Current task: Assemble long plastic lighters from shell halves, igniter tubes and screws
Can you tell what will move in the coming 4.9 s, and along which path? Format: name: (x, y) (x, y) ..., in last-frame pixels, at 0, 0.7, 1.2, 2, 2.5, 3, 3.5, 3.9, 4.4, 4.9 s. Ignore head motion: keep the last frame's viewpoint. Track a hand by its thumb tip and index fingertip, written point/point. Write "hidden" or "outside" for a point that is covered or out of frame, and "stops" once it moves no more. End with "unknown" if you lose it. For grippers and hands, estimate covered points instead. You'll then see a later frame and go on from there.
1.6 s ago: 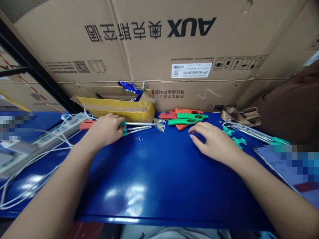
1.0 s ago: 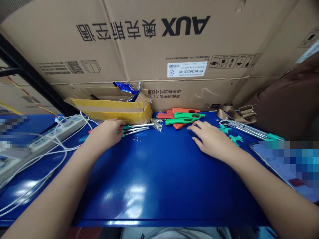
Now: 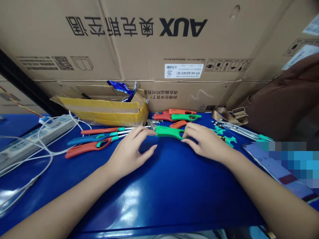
green lighter shell half: (172, 133) (170, 149) (172, 169) (171, 165) (173, 163) (175, 161) (175, 162) (174, 160) (172, 157) (172, 157)
green lighter shell half: (172, 131) (170, 142) (168, 150) (170, 149) (170, 148) (172, 146) stops
left hand: (154, 145)/(156, 136) (159, 155)/(160, 136) (161, 155)/(162, 145) (159, 163)/(165, 159) (159, 159)/(164, 156) (162, 161)/(166, 156) (163, 169)/(167, 160) (162, 166)/(166, 158) (161, 163)/(164, 156) (162, 163)/(165, 155)
right hand: (183, 139)/(185, 140) (184, 138)/(184, 140) (181, 159)/(188, 160) (183, 157)/(181, 157) (183, 157)/(180, 155) (191, 136)/(188, 134) (238, 130)/(238, 130) (234, 130)/(237, 128) (236, 124)/(237, 121) (235, 128)/(238, 128)

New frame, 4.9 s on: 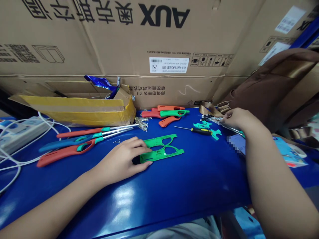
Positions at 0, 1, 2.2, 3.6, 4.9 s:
green lighter shell half: (161, 155) (162, 155) (162, 155) (161, 154) (148, 164)
metal igniter tube with wires: hidden (221, 120) (222, 123) (221, 122) (181, 151)
left hand: (150, 161)/(154, 153) (151, 161)/(154, 154) (150, 162)/(154, 154) (150, 162)/(154, 154) (146, 174)/(145, 162)
right hand: (220, 121)/(223, 122) (211, 112)/(211, 114) (212, 119)/(213, 120) (201, 117)/(207, 116) (181, 153)/(179, 150)

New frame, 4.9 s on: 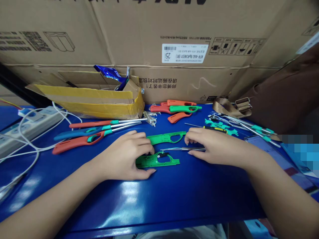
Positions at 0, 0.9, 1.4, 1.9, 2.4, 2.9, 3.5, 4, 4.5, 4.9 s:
metal igniter tube with wires: (192, 149) (184, 141) (185, 141) (184, 143) (184, 142) (187, 140) (187, 152) (189, 159) (189, 159) (189, 156)
left hand: (153, 170)/(153, 158) (154, 148)/(155, 144) (154, 143)/(155, 140) (155, 144)/(156, 142) (157, 142)/(155, 143) (157, 147)/(163, 144) (158, 153)/(162, 152) (156, 163)/(159, 158) (156, 170)/(159, 157) (157, 168)/(158, 156)
right hand: (191, 152)/(189, 149) (182, 143)/(184, 148) (183, 145)/(187, 147) (182, 145)/(186, 149) (182, 145)/(185, 147) (184, 142)/(189, 145) (186, 154)/(179, 156) (189, 161)/(189, 165) (188, 162)/(187, 166) (187, 158)/(189, 162)

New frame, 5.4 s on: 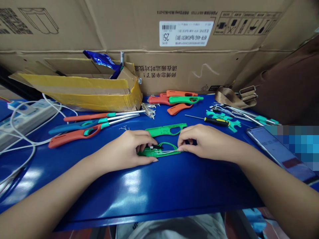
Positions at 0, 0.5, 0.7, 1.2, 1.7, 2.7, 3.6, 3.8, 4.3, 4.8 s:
green lighter shell half: (158, 152) (158, 152) (159, 152) (157, 151) (158, 150) (158, 148) (159, 148) (158, 148) (159, 148) (163, 147)
left hand: (156, 159)/(158, 147) (158, 160)/(160, 148) (158, 160)/(160, 148) (158, 159)/(161, 147) (156, 155)/(162, 146) (161, 152)/(167, 142) (162, 153)/(165, 144) (162, 154)/(164, 144) (162, 155)/(165, 145) (161, 153)/(167, 145)
right hand: (180, 148)/(182, 152) (179, 149)/(182, 149) (179, 151)/(173, 151) (181, 155)/(177, 160) (186, 146)/(184, 148) (168, 146)/(166, 146) (176, 145)/(165, 146) (175, 145)/(165, 145) (174, 145)/(166, 145) (173, 145)/(175, 145)

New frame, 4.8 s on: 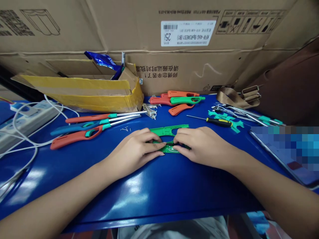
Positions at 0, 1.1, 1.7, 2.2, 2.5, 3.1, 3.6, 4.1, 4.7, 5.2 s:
teal plastic trigger: hidden (215, 112) (208, 109) (170, 148) (167, 144) (175, 146) (175, 146) (174, 150) (173, 152) (172, 153)
left hand: (163, 154)/(169, 146) (162, 154)/(167, 146) (161, 153)/(166, 143) (163, 152)/(168, 145) (163, 149)/(161, 150) (164, 159)/(166, 148) (164, 157)/(166, 149) (164, 157)/(166, 149) (164, 157)/(167, 149) (166, 160)/(167, 155)
right hand: (175, 146)/(177, 146) (208, 108)/(205, 109) (215, 109)/(212, 112) (174, 148)/(176, 152) (175, 144)/(174, 150) (182, 146)/(186, 152) (178, 147)/(183, 152) (177, 148)/(182, 154) (177, 151)/(181, 156) (181, 153)/(182, 158)

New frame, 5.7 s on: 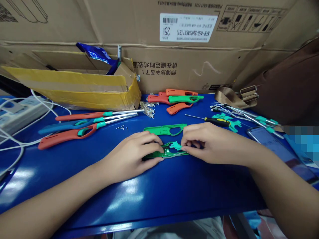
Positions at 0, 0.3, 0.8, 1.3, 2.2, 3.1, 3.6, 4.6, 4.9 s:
teal plastic trigger: (175, 146) (173, 148) (170, 146) (168, 145) (168, 145) (167, 145) (167, 145) (170, 149) (170, 149)
left hand: (162, 158)/(165, 154) (162, 157)/(165, 153) (162, 156)/(163, 147) (161, 156)/(164, 145) (162, 155)/(164, 146) (161, 155)/(163, 146) (161, 155)/(163, 142) (157, 156)/(171, 146) (159, 155)/(171, 147)
right hand: (187, 149)/(188, 154) (183, 149)/(184, 156) (177, 148)/(180, 154) (176, 146)/(180, 153) (181, 147)/(180, 153) (180, 148)/(177, 154) (179, 148)/(179, 154) (172, 149)/(176, 152) (180, 155)/(179, 153)

